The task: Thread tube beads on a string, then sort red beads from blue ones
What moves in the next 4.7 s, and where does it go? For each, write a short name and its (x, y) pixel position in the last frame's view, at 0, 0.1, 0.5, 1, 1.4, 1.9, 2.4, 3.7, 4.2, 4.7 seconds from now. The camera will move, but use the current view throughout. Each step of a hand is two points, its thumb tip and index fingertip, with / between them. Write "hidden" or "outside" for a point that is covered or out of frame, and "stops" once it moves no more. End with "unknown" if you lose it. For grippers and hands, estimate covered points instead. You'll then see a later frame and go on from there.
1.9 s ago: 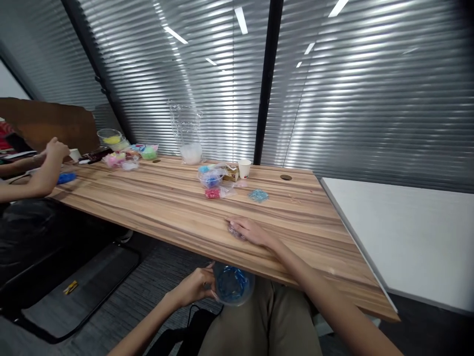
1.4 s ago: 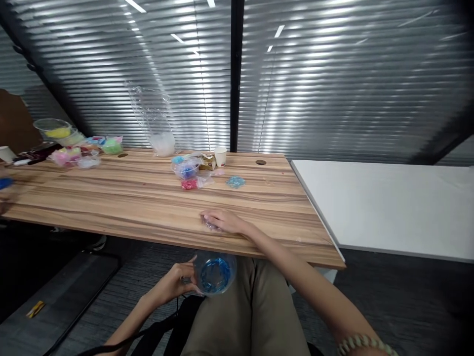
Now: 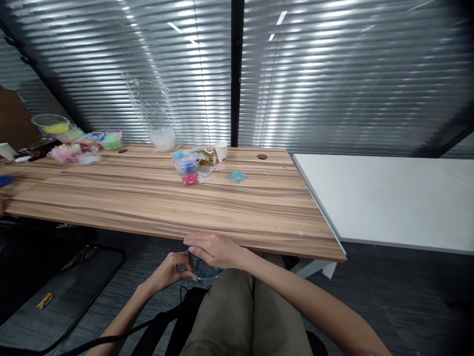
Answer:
clear plastic bowl: (205, 266) (206, 264) (208, 263) (219, 263) (221, 261) (224, 261) (217, 261) (208, 264) (206, 263) (202, 262)
pile of light blue tube beads: (237, 176) (237, 176) (237, 176) (237, 176) (233, 177) (226, 184) (215, 207) (206, 225) (203, 228) (203, 228)
left hand: (198, 275)/(193, 275) (197, 275)/(192, 275) (196, 276)/(189, 275) (207, 276)/(200, 275) (210, 275)/(202, 274) (213, 269)/(208, 272) (206, 275)/(202, 276) (198, 278)/(191, 278) (198, 278)/(190, 277) (192, 277)/(186, 276)
right hand: (192, 250)/(182, 246) (190, 245)/(179, 244) (191, 224)/(183, 227) (243, 182)/(237, 182) (231, 165)/(230, 171) (222, 176)/(218, 181) (213, 197)/(205, 202) (209, 211)/(201, 212) (207, 215)/(203, 212) (205, 213)/(198, 212)

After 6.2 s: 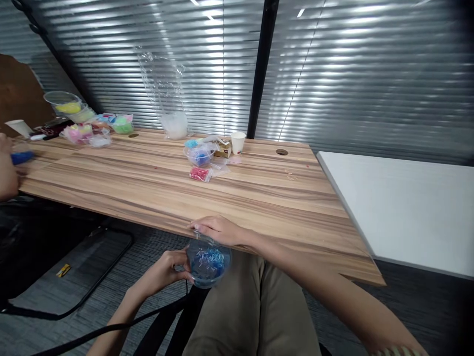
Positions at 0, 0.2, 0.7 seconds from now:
left hand: (196, 278)/(189, 278) (192, 279)/(187, 278) (191, 287)/(183, 288)
right hand: (197, 227)/(189, 235) (190, 244)/(179, 247) (224, 205)/(209, 213)

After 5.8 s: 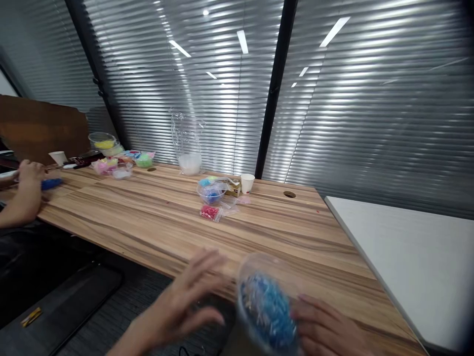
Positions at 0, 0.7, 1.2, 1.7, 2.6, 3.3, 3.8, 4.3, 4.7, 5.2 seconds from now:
clear plastic bowl: hidden (296, 243) (306, 250) stops
small clear bag for red beads: (211, 213) (211, 213) (211, 213) (235, 211) (281, 209) (298, 219) (293, 221) (298, 219) (290, 210) (289, 214)
left hand: (208, 311)/(220, 282) (166, 202)/(170, 202) (241, 216)/(247, 216) unknown

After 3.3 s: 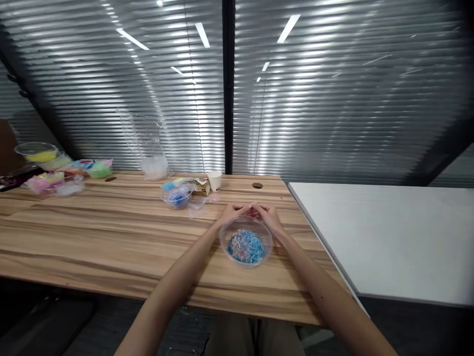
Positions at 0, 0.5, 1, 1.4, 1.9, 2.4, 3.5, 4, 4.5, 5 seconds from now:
clear plastic bowl: (246, 242) (246, 242) (246, 242) (246, 242) (246, 242) (246, 242) (260, 224) (258, 209) (254, 219) (257, 218)
small clear bag for red beads: (253, 213) (251, 214) (251, 213) (248, 204) (247, 209) (248, 208) (232, 195) (239, 197) (254, 206) (244, 204)
right hand: (253, 204)/(249, 209) (251, 207)/(249, 212) (252, 209)/(252, 216) (252, 207)/(250, 212) (253, 208)/(252, 214) (253, 211)/(256, 214) (267, 212)/(275, 218) (268, 201)/(271, 210) (262, 207)/(264, 216) (262, 206)/(263, 215)

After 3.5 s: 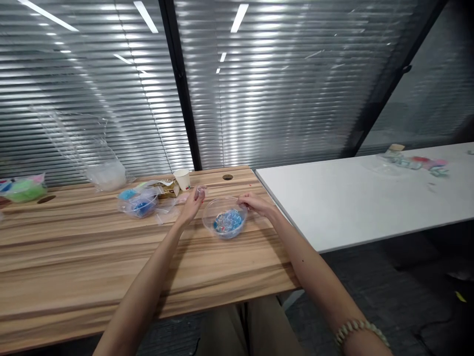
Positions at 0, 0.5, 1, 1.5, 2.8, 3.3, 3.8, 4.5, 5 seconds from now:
clear plastic bowl: (225, 218) (223, 203) (220, 213) (222, 212) (236, 194) (236, 190) (237, 182) (232, 191) (230, 185)
small clear bag for red beads: (199, 194) (206, 194) (222, 200) (213, 201) (153, 218) stops
left hand: (203, 190)/(207, 190) (215, 198)/(208, 189) (226, 211)/(224, 200) (210, 212)/(220, 207) (196, 204)/(197, 200) (191, 213)/(196, 205) (193, 211)/(197, 208) (192, 212)/(197, 207) (198, 211)/(201, 208)
right hand: (237, 203)/(244, 207) (236, 193)/(240, 201) (231, 200)/(235, 208) (232, 199)/(234, 207) (249, 189)/(249, 196) (251, 188)/(252, 194) (252, 188)/(252, 194) (248, 188)/(250, 195) (246, 190)/(250, 196)

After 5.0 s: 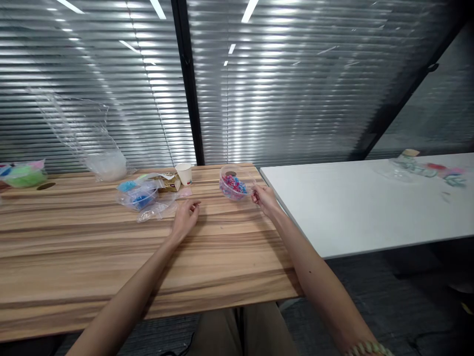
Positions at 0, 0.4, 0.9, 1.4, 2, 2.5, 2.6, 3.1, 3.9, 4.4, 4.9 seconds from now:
clear plastic bowl: (235, 183) (233, 192) (230, 183) (228, 184) (227, 189) (227, 189) (230, 190) (230, 193) (230, 191) (230, 186) (230, 185)
left hand: (199, 208)/(203, 205) (227, 231)/(232, 230) (222, 227)/(227, 229) (223, 226)/(228, 226) (220, 219)/(225, 221) (201, 202)/(205, 200) (200, 201)/(204, 200) (197, 200)/(198, 195) (197, 200)/(192, 192) stops

